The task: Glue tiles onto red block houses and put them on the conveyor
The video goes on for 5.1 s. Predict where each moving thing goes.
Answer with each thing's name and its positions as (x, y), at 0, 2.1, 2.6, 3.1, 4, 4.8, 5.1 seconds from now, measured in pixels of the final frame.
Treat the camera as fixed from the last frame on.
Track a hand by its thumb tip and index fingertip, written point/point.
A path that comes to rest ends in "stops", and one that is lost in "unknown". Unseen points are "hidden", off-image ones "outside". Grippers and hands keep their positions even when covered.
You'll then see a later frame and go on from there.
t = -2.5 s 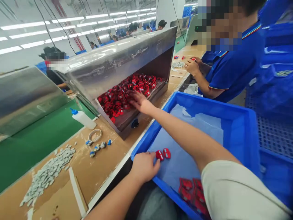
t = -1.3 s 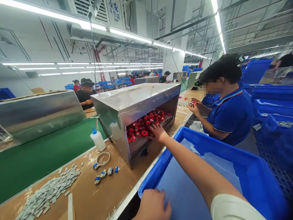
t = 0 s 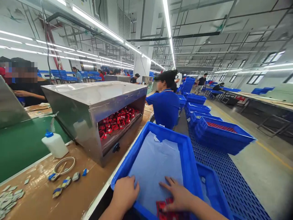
handful of red block houses: (166, 209) (167, 201) hidden hidden hidden hidden hidden
left hand: (136, 182)/(134, 185) (162, 217)/(162, 200) (121, 136)/(119, 134) (117, 149)/(115, 140) (126, 163)/(119, 149) (123, 149)/(117, 141) (114, 139)/(114, 138)

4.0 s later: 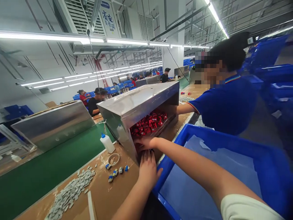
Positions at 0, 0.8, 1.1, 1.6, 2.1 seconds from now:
pair of red block houses: hidden outside outside (185, 174) hidden
left hand: (162, 168)/(153, 152) (157, 153)/(150, 144) (146, 142)/(146, 141) (158, 168)/(157, 162) (181, 199)/(177, 194)
right hand: (139, 151)/(132, 147) outside/(209, 208) outside (183, 179)/(179, 172) (159, 133)/(157, 130)

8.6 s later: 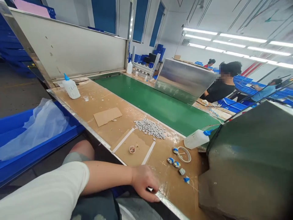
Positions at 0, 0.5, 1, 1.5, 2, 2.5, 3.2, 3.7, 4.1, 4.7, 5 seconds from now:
red block house with gray tiles: hidden (137, 128) (138, 127) (137, 129) (138, 132) (138, 134) (137, 130) (137, 133) stops
thin glue applicator stick: (135, 148) (135, 148) (136, 146) (134, 148) (137, 149) (137, 149) (137, 148) (137, 149) (143, 138) stops
left hand: (160, 205)/(154, 195) (141, 134)/(142, 134) (140, 132)/(141, 128) (139, 134)/(139, 129) (140, 140)/(144, 131) (140, 142)/(142, 134) (141, 136)/(142, 130) (140, 138)/(142, 132) (139, 139)/(141, 135) stops

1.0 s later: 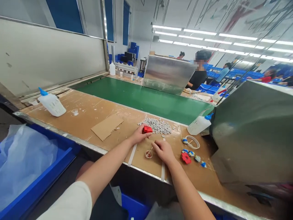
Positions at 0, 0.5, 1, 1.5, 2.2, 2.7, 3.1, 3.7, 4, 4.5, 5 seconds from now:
red block house with gray tiles: (147, 130) (147, 132) (148, 134) (149, 137) (147, 133) (147, 135) (148, 137) (149, 137) (149, 137) (145, 131) (144, 122)
thin glue applicator stick: (151, 150) (150, 153) (154, 153) (154, 152) (154, 152) (154, 153) (156, 139) (155, 139) (155, 139) (151, 153) (151, 153)
left hand: (153, 134)/(149, 130) (152, 137)/(149, 131) (154, 142)/(153, 131) (154, 144)/(152, 135) (153, 138)/(151, 131) (152, 140)/(151, 133) (151, 141)/(151, 137) (151, 142)/(152, 138) (151, 142)/(152, 138) (149, 136)/(147, 130) (150, 126)/(145, 121)
right hand: (153, 144)/(158, 151) (150, 150)/(156, 156) (155, 151)/(162, 156) (154, 152)/(162, 155) (154, 151)/(163, 155) (156, 149)/(164, 154) (160, 139)/(162, 146) (158, 139)/(161, 147) (158, 139)/(160, 147) (152, 149)/(159, 156) (153, 133)/(155, 134)

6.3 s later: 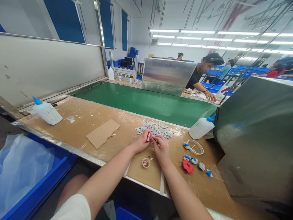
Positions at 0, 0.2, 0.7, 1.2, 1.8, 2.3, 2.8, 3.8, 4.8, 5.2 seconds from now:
red block house with gray tiles: (149, 137) (148, 137) (148, 138) (147, 139) (148, 140) (147, 140) (149, 138) (149, 137) (143, 134) (145, 137)
left hand: (150, 141)/(150, 135) (150, 141)/(150, 135) (149, 141)/(150, 136) (150, 140)/(150, 136) (149, 141)/(150, 138) (149, 144)/(151, 136) (149, 141)/(152, 137) (148, 139)/(150, 135) (145, 127)/(146, 129) (149, 130)/(148, 135)
right hand: (153, 139)/(150, 139) (152, 139)/(150, 138) (154, 139)/(151, 140) (153, 139)/(152, 139) (152, 140)/(151, 143) (151, 140)/(149, 143) (152, 141)/(150, 144) (153, 138)/(151, 142) (148, 159)/(156, 166) (147, 159)/(154, 165)

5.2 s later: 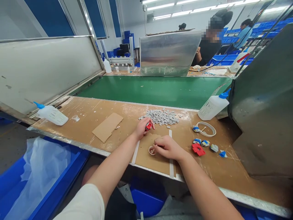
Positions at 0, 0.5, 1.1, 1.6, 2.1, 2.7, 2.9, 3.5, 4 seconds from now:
red block house with gray tiles: (149, 126) (151, 129) (152, 130) (153, 130) (153, 130) (153, 130) (153, 130) (153, 129) (150, 126)
thin glue applicator stick: (154, 148) (159, 130) (158, 128) (158, 129) (157, 129) (158, 127) (158, 126) (158, 126) (160, 136)
left hand: (152, 118)/(152, 123) (155, 121)/(154, 126) (155, 122)/(155, 127) (155, 123)/(155, 128) (155, 123)/(155, 129) (155, 123)/(155, 129) (155, 123)/(155, 128) (154, 122)/(154, 127) (153, 119)/(153, 124)
right hand: (153, 147)/(161, 152) (163, 128)/(169, 137) (160, 127)/(166, 136) (160, 129)/(166, 137) (159, 130)/(166, 138) (162, 127)/(168, 135) (161, 127)/(166, 136) (161, 128)/(167, 136) (160, 136)/(168, 144)

